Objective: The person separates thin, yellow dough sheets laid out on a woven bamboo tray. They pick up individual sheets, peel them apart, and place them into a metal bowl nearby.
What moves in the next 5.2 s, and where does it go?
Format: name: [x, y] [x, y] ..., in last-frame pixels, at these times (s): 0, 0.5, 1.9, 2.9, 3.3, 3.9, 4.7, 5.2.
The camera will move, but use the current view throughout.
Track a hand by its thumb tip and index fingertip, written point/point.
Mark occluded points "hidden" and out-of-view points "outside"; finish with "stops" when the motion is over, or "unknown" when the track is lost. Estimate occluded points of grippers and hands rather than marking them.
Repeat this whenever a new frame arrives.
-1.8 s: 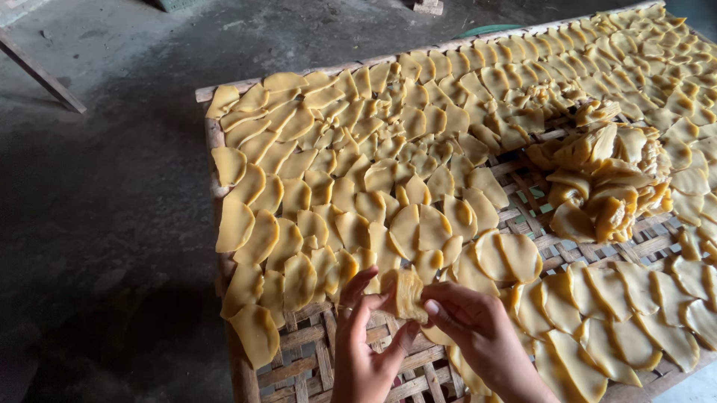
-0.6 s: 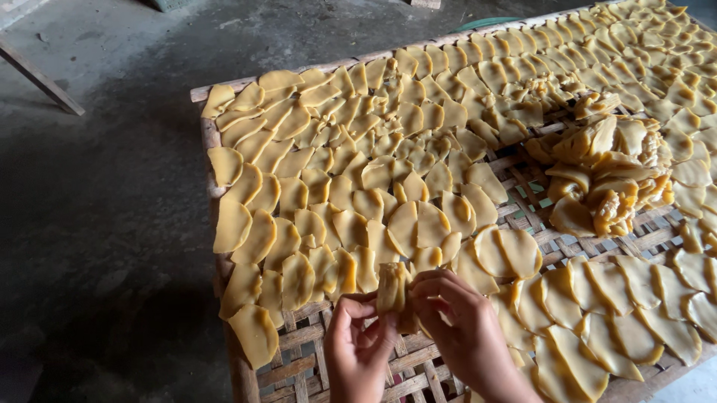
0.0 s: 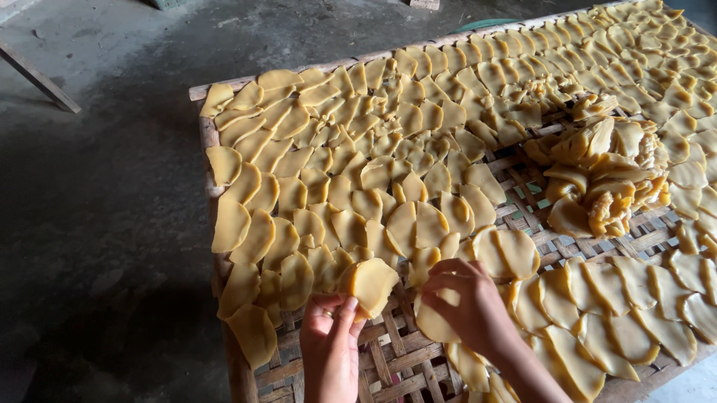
stack of yellow dough slices: [370, 285] [378, 288] [393, 301] [374, 296] [350, 286] [385, 285] [387, 284] [384, 297]
thin yellow dough slice: hidden hidden hidden [433, 272] [412, 286] hidden hidden hidden
left hand: [351, 298]/[348, 297] [369, 303]/[361, 305] [386, 315]/[382, 307] [342, 302]/[360, 295] [308, 292]/[343, 277] [372, 300]/[378, 309] [396, 307]/[383, 289] [375, 311]/[375, 317]
right hand: [424, 298]/[423, 287] [417, 330]/[416, 299] [410, 311]/[408, 302] [451, 270]/[451, 262] [414, 283]/[409, 264] [393, 314]/[402, 294] [406, 298]/[402, 290] [405, 304]/[406, 283]

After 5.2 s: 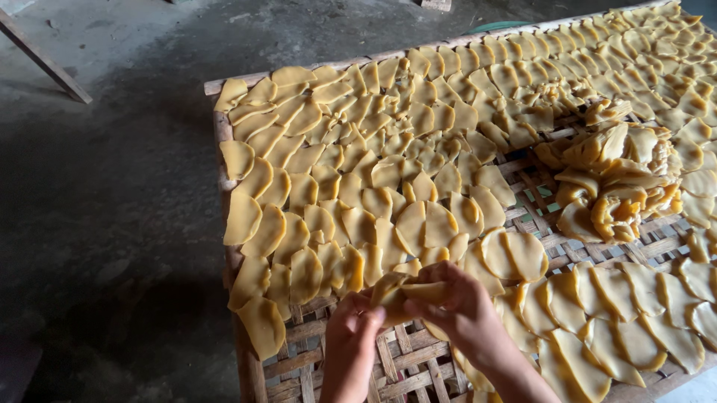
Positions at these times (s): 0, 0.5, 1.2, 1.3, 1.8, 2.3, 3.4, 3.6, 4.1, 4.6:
stack of yellow dough slices: [391, 296] [337, 280] [377, 278] [389, 284] [399, 284] [382, 288] [412, 304] [410, 296] [419, 309] [376, 305]
thin yellow dough slice: [425, 292] [420, 284] [396, 320] [396, 320] [396, 320] [396, 320] hidden hidden hidden hidden
thin yellow dough slice: hidden hidden hidden hidden hidden [438, 276] [432, 356] stops
left hand: [381, 310]/[381, 315] [296, 290]/[313, 276] [358, 298]/[363, 304] [383, 306]/[383, 293] [405, 312]/[390, 304] [349, 296]/[363, 289] [407, 324]/[406, 320] [406, 320]/[402, 316] [401, 318]/[409, 315] [338, 303]/[344, 300]
right hand: [412, 304]/[413, 283] [427, 283]/[426, 259] [403, 302]/[402, 283] [385, 322]/[396, 295] [413, 299]/[404, 291] [449, 276]/[454, 253] [414, 330]/[421, 311] [427, 324]/[423, 311] [428, 330]/[430, 310] [495, 298]/[507, 266]

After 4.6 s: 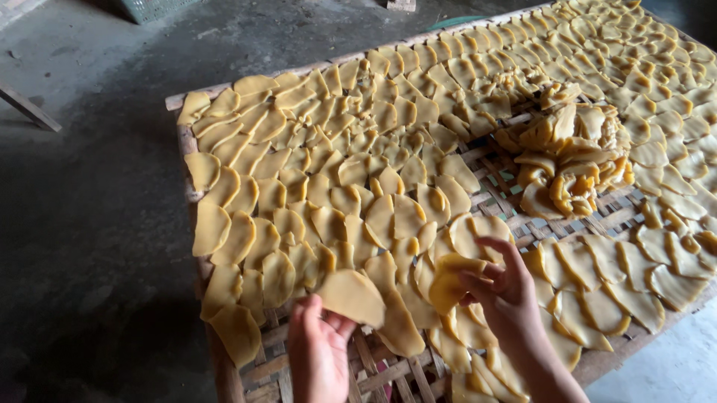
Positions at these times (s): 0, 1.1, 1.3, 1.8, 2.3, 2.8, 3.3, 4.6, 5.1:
stack of yellow dough slices: [352, 297] [406, 304] [405, 308] [390, 318] [340, 324] [393, 345] [415, 335] [272, 322] [323, 313]
thin yellow dough slice: hidden hidden hidden [433, 315] [429, 398] [431, 386] stops
left hand: [314, 299]/[320, 295] [400, 323]/[393, 328] [411, 327]/[400, 317] [371, 308]/[381, 310] [300, 311]/[313, 311] [366, 331]/[374, 337] [405, 335]/[408, 333] [249, 323]/[259, 319] [328, 316]/[329, 311]
right hand: [464, 276]/[472, 244] [418, 324]/[415, 320] [422, 324]/[412, 315] [439, 320]/[439, 295] [436, 398]/[423, 326] [451, 373]/[436, 346] [426, 344]/[418, 335] [332, 300]/[318, 251] [334, 310]/[333, 305]

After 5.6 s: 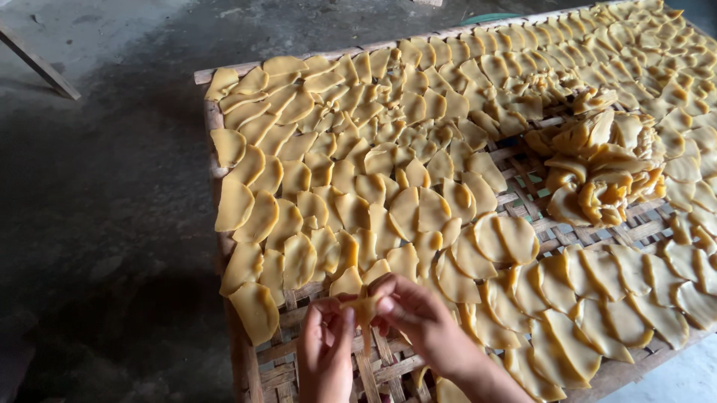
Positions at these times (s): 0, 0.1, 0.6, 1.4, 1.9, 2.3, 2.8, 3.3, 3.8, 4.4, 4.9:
stack of yellow dough slices: [362, 310] [367, 305] [336, 292] [246, 315] [282, 300] [288, 308] stops
thin yellow dough slice: hidden hidden [394, 275] [317, 302] [318, 293] hidden hidden hidden hidden [323, 290] [323, 290]
stack of yellow dough slices: [567, 207] [567, 207] [567, 207] [567, 207] [567, 207] [567, 207] [567, 209] [576, 195] [567, 235] [441, 294] [399, 296]
left hand: [349, 312]/[350, 312] [350, 304]/[348, 306] [296, 304]/[300, 302] [242, 315]/[227, 300] [288, 316]/[270, 273] [405, 276]/[396, 248] [564, 266]/[547, 239] [556, 268]/[540, 246] [531, 250]/[538, 251] [410, 289]/[426, 299] [396, 311]/[391, 290]
right hand: [376, 300]/[370, 304] [410, 284]/[395, 290] [404, 270]/[411, 254] [326, 298]/[317, 265] [332, 309]/[329, 255] [428, 281]/[439, 240] [577, 216]/[577, 186] [579, 227]/[561, 200] [571, 252]/[590, 224] [469, 313]/[473, 296] [422, 315]/[424, 286]

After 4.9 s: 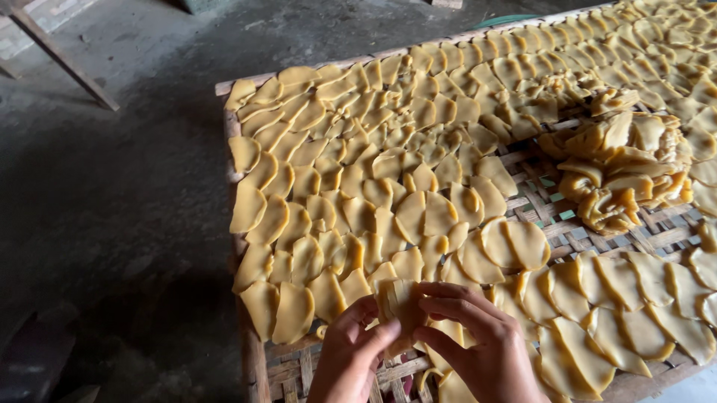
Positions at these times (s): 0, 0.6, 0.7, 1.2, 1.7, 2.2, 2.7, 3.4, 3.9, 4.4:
stack of yellow dough slices: [400, 310] [392, 312] [391, 313] [391, 316] [346, 330] [380, 326] [328, 322] [378, 326] [311, 310] [358, 321]
thin yellow dough slice: hidden hidden hidden hidden hidden hidden hidden hidden [393, 320] [373, 369]
left hand: [395, 326]/[393, 304] [390, 323]/[389, 317] [392, 328]/[389, 308] [389, 327]/[389, 313] [314, 319]/[334, 316] [378, 347]/[380, 329] [304, 322]/[314, 310] [373, 338]/[381, 332] [284, 327]/[289, 324] [338, 336]/[340, 339]
right hand: [421, 331]/[424, 302] [404, 332]/[410, 315] [406, 336]/[410, 316] [414, 324]/[412, 312] [396, 335]/[396, 322] [381, 342]/[397, 320] [406, 318]/[402, 308] [388, 340]/[389, 330] [426, 315]/[431, 302] [407, 348]/[389, 329]

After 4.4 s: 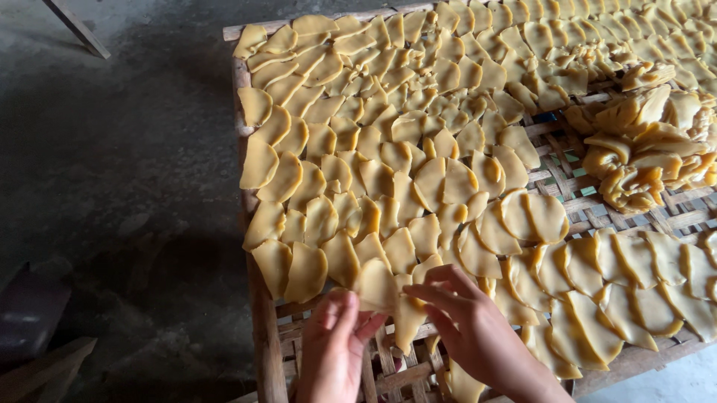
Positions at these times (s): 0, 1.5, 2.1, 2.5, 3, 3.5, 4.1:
stack of yellow dough slices: [376, 287] [414, 300] [434, 308] [427, 318] [426, 328] [330, 297] [396, 373]
thin yellow dough slice: hidden hidden hidden hidden [452, 333] [465, 312] [461, 306]
left hand: [355, 300]/[357, 303] [400, 320]/[408, 321] [429, 325]/[428, 315] [422, 333]/[423, 316] [405, 317]/[395, 319] [303, 302]/[298, 300] [391, 367]/[381, 341]
right hand: [426, 316]/[409, 296] [435, 343]/[432, 319] [439, 332]/[432, 319] [443, 337]/[434, 330] [462, 335]/[463, 319] [486, 309]/[489, 281] [438, 391]/[422, 330]

